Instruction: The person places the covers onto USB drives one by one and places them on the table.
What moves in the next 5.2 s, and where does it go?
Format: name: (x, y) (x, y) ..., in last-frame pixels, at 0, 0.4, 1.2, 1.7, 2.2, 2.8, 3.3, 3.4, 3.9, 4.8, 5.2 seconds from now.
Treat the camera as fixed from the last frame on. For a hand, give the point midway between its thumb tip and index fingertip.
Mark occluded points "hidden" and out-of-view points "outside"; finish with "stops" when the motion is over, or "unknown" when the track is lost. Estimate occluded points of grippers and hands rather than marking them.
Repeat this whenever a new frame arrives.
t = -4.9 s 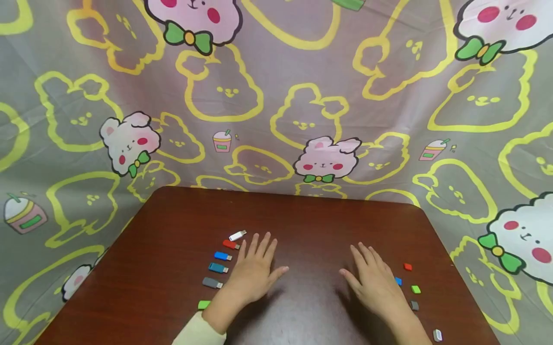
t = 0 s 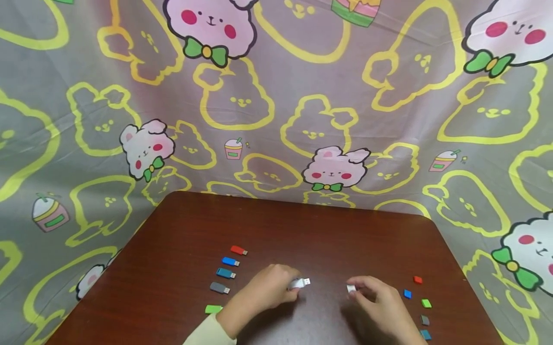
white USB drive: (300, 283) (307, 286) (312, 289) (313, 289) (314, 290) (316, 289) (316, 288) (316, 287) (316, 284) (292, 273) (287, 277)
white USB cap: (351, 288) (338, 291) (329, 290) (328, 290) (326, 291) (325, 289) (325, 288) (324, 287) (324, 284) (300, 275) (295, 280)
left hand: (297, 288) (302, 290) (309, 294) (311, 293) (313, 294) (317, 292) (317, 290) (316, 290) (316, 286) (292, 276) (286, 280)
right hand: (349, 292) (337, 294) (327, 293) (325, 293) (323, 294) (324, 292) (322, 291) (321, 291) (321, 288) (341, 289) (352, 291)

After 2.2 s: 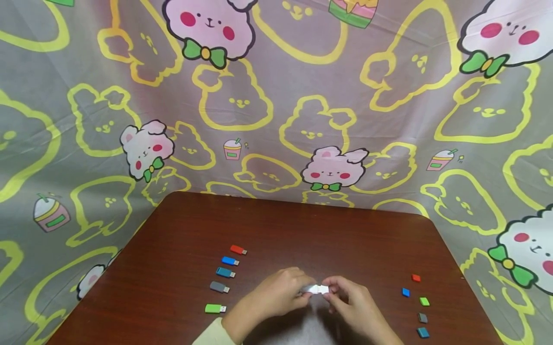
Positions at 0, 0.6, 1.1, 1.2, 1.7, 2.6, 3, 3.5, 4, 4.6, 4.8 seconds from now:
white USB drive: (313, 288) (314, 287) (315, 286) (315, 286) (314, 283) (291, 272) (286, 276) (285, 281) stops
white USB cap: (325, 289) (324, 287) (323, 286) (323, 286) (322, 283) (299, 274) (294, 279) stops
left hand: (312, 293) (316, 290) (316, 288) (315, 288) (315, 285) (291, 275) (286, 279) (282, 283) stops
right hand: (322, 293) (322, 290) (321, 289) (320, 289) (319, 286) (339, 287) (350, 289) (356, 292) (361, 295) stops

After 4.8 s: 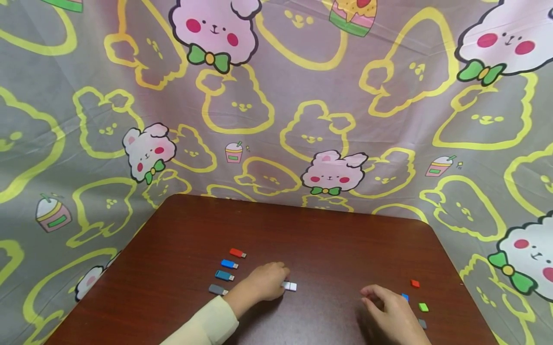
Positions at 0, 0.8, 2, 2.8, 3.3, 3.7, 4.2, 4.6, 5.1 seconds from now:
red USB drive: (238, 253) (238, 253) (238, 253) (239, 254) (240, 253) (240, 254) (240, 254) (243, 251) (249, 251)
red USB cap: (416, 284) (416, 284) (416, 284) (416, 284) (416, 284) (415, 282) (414, 281) (409, 277) (402, 273)
left hand: (283, 287) (270, 270) (243, 256) (238, 257) (237, 256) (237, 255) (237, 256) (240, 255) (247, 256)
right hand: (362, 299) (375, 294) (401, 282) (406, 283) (410, 286) (412, 286) (411, 286) (406, 278) (401, 275)

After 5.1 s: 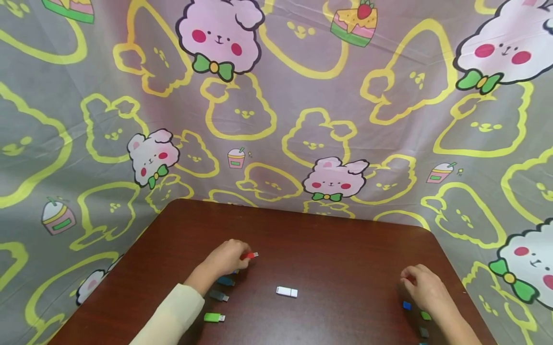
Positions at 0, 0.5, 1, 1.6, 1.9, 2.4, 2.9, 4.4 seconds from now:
red USB drive: (251, 256) (261, 260) (270, 269) (282, 279) (286, 284) (295, 290) (301, 293) (310, 297)
red USB cap: (404, 279) (399, 280) (385, 282) (370, 287) (364, 291) (351, 293) (337, 296) (325, 299)
left hand: (249, 261) (258, 266) (267, 273) (280, 283) (284, 289) (292, 295) (297, 298) (308, 301)
right hand: (403, 282) (398, 282) (380, 283) (367, 289) (361, 293) (347, 296) (334, 301) (320, 302)

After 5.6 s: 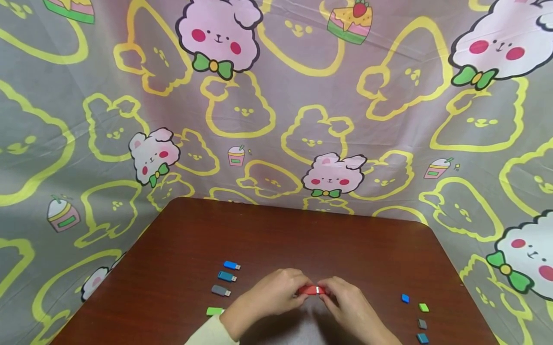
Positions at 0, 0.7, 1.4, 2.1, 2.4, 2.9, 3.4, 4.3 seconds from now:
red USB drive: (310, 289) (313, 288) (311, 292) (302, 298) (294, 301) (286, 303) stops
red USB cap: (321, 290) (321, 289) (319, 294) (311, 300) (302, 304) (292, 305) stops
left hand: (309, 294) (313, 292) (310, 294) (300, 300) (291, 303) (281, 306) (281, 307) (283, 303)
right hand: (318, 294) (319, 292) (315, 296) (308, 303) (311, 302) (318, 305) (321, 309) (325, 309)

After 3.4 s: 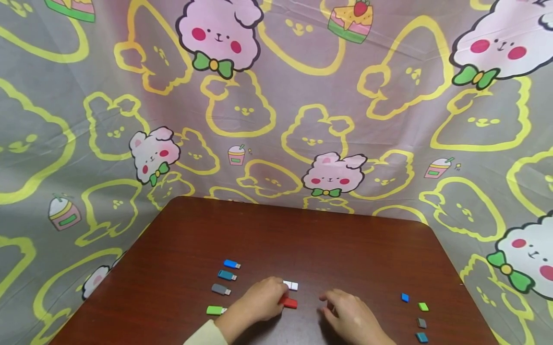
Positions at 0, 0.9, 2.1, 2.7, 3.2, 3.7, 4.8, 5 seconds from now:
left hand: (281, 306) (283, 302) (259, 274) (249, 268) (244, 267) (237, 266) (232, 267) (232, 267)
right hand: (321, 308) (325, 308) (352, 297) (367, 291) (376, 291) (384, 291) (392, 299) (394, 300)

